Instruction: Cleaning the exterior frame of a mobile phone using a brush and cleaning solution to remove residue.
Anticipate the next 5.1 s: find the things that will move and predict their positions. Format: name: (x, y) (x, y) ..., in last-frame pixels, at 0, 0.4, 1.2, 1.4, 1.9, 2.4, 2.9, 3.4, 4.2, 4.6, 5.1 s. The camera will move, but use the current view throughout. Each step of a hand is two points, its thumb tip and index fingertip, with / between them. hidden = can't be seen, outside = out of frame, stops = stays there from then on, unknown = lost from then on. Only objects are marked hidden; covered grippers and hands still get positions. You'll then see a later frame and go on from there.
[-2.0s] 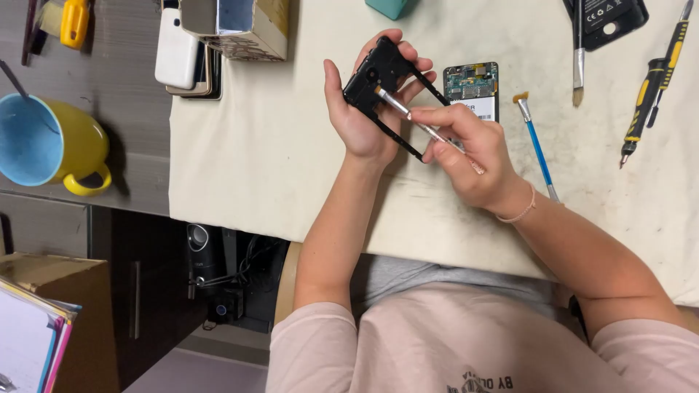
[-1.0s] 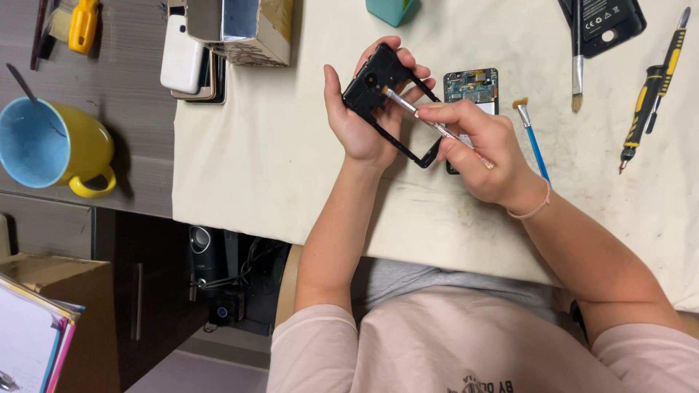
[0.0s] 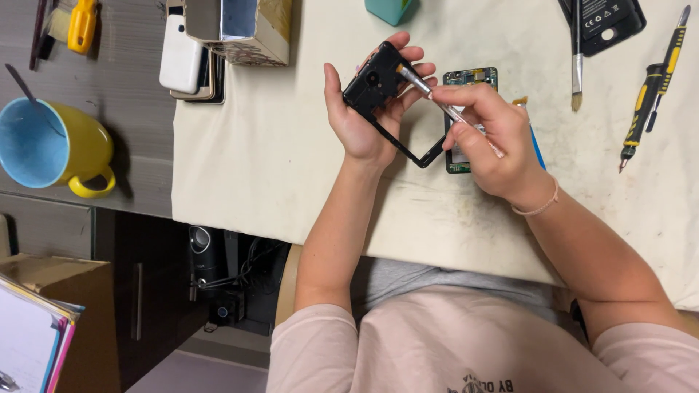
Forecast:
pink glitter-handled brush: (451, 112) (445, 116) (422, 145) (422, 146) (422, 147) (430, 138) (453, 109) (444, 124) (433, 140) (437, 153) (423, 146)
left hand: (329, 65)/(405, 40) (326, 64)/(403, 44) (326, 65)/(400, 48) (325, 64)/(397, 49) (321, 64)/(392, 46) (324, 64)/(395, 44) (323, 65)/(397, 45) (320, 65)/(393, 43) (323, 80)/(387, 39) (342, 79)/(394, 48) (300, 76)/(378, 53)
right hand: (458, 123)/(441, 97) (452, 126)/(434, 102) (431, 156)/(408, 134) (431, 155)/(409, 135) (430, 157)/(407, 137) (436, 145)/(418, 124) (462, 118)/(447, 95) (451, 131)/(433, 111) (441, 146)/(423, 127) (418, 149)/(423, 138) (412, 169)/(405, 144)

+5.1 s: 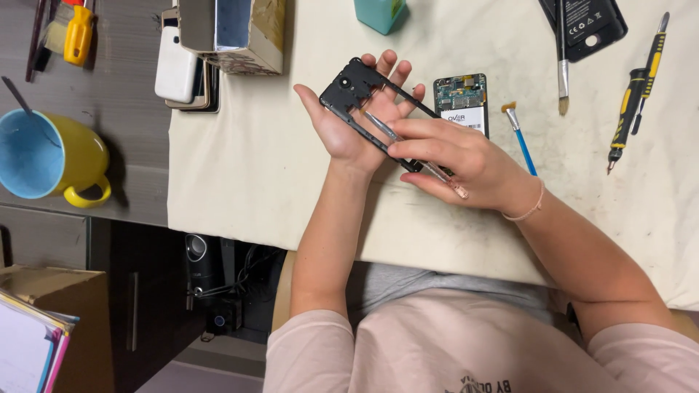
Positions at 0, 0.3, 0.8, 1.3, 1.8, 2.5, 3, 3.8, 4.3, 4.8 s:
black plastic phone frame: (380, 115) (392, 94) (431, 104) (426, 103) (430, 106) (430, 106) (426, 106) (413, 101) (402, 100) (389, 96)
pink glitter-handled brush: (413, 153) (416, 143) (458, 133) (459, 147) (461, 151) (462, 157) (460, 163) (453, 167) (450, 175) (449, 177)
left hand: (292, 86)/(367, 63) (349, 69)/(415, 40) (395, 74)/(460, 58) (388, 82)/(449, 54) (392, 82)/(455, 60) (395, 82)/(458, 61) (392, 81)/(451, 56) (375, 77)/(433, 52) (361, 74)/(419, 49) (346, 75)/(405, 46)
right hand: (403, 175)/(395, 151) (392, 170)/(400, 135) (433, 123)/(431, 102) (432, 131)/(424, 119) (430, 132)/(414, 110) (423, 127)/(415, 111) (419, 133)/(409, 121) (414, 143)/(400, 131) (410, 152)/(395, 142) (406, 157)/(391, 148)

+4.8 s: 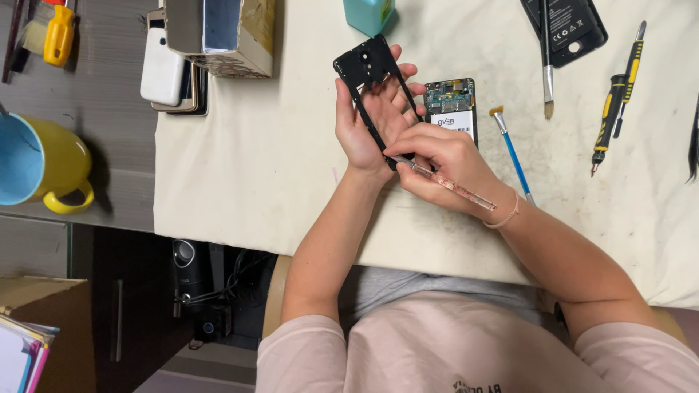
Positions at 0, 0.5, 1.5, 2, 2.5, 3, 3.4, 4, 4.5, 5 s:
black plastic phone frame: (382, 100) (378, 98) (367, 96) (365, 95) (365, 95) (364, 95) (362, 97) (341, 99) (328, 95) (329, 94)
pink glitter-handled brush: (442, 182) (438, 186) (443, 185) (446, 186) (447, 183) (450, 182) (451, 175) (451, 175) (427, 162) (441, 142)
left hand: (339, 80)/(397, 51) (330, 81)/(386, 48) (317, 85)/(371, 46) (315, 86)/(370, 44) (314, 85)/(369, 43) (314, 84)/(369, 43) (312, 84)/(373, 48) (282, 108)/(341, 61) (268, 111)/(325, 50) (270, 109)/(341, 45)
right hand: (400, 162)/(385, 153) (400, 166)/(383, 156) (402, 162)/(385, 157) (405, 167)/(388, 164) (405, 168)/(386, 165) (407, 167)/(387, 163) (407, 156)/(389, 150) (416, 156)/(398, 148) (415, 155)/(396, 145) (431, 134)/(416, 122)

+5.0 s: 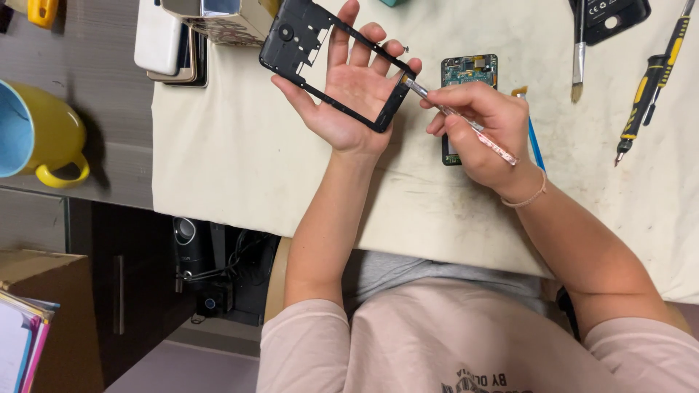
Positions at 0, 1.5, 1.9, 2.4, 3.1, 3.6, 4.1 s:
pink glitter-handled brush: (460, 121) (468, 112) (465, 118) (463, 120) (451, 132) (441, 143) (440, 149)
right hand: (449, 112)/(433, 99) (457, 103)/(442, 84) (454, 108)/(438, 92) (452, 112)/(436, 97) (442, 123)/(425, 113) (432, 136)/(413, 125) (427, 142)/(408, 133)

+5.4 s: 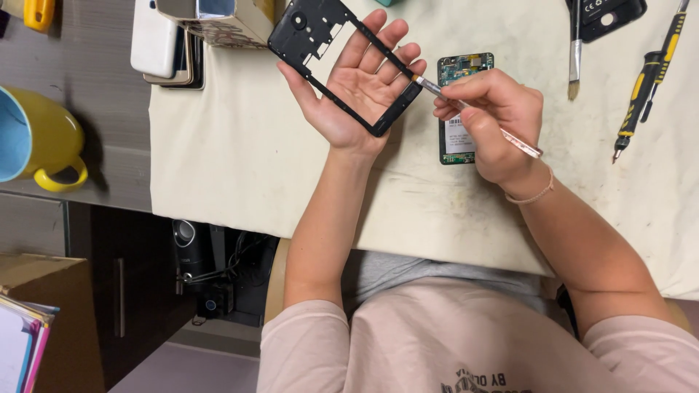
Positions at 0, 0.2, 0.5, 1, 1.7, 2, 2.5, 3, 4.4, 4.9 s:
black plastic phone frame: (345, 61) (352, 59) (357, 60) (367, 62) (379, 59) (382, 60) (391, 62) (402, 67) (324, 50) (333, 55)
pink glitter-handled brush: (477, 118) (479, 116) (484, 116) (483, 115) (484, 111) (481, 109) (487, 105) (493, 100) (521, 34) (521, 34)
left hand: (281, 63)/(381, 15) (289, 60)/(392, 17) (294, 56)/(403, 21) (304, 53)/(414, 29) (319, 50)/(428, 37) (323, 46)/(431, 39) (335, 45)/(446, 42) (354, 40)/(457, 61) (260, 58)/outside (270, 59)/(355, 5)
right hand: (466, 106)/(448, 95) (468, 107)/(448, 94) (471, 105)/(454, 94) (475, 105)/(456, 94) (475, 98)/(458, 89) (473, 95)/(457, 86) (478, 90)/(462, 80) (483, 86)/(469, 72) outside/(566, 6) unknown

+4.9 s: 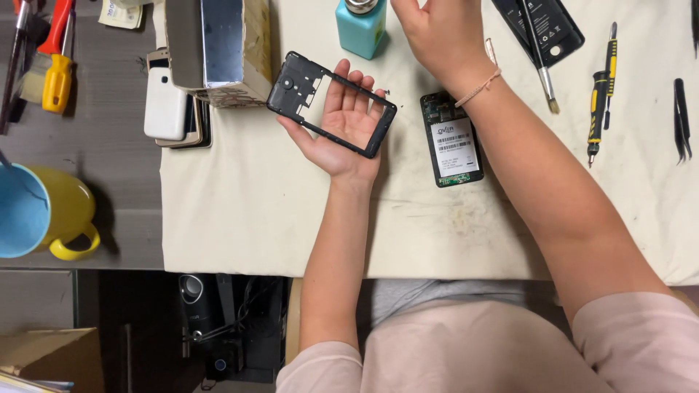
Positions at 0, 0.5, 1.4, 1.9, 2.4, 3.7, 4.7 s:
black plastic phone frame: (332, 105) (330, 96) (334, 106) (334, 107) (351, 106) (417, 108) (432, 112)
blue double-ended brush: hidden hidden (473, 124) (460, 158) (500, 116) (530, 94) (541, 102)
left hand: (277, 115)/(347, 63) (276, 111)/(339, 55) (282, 118)/(351, 71) (276, 119)/(345, 73) (296, 103)/(377, 75) (374, 84)/(447, 94) (397, 83)/(467, 107)

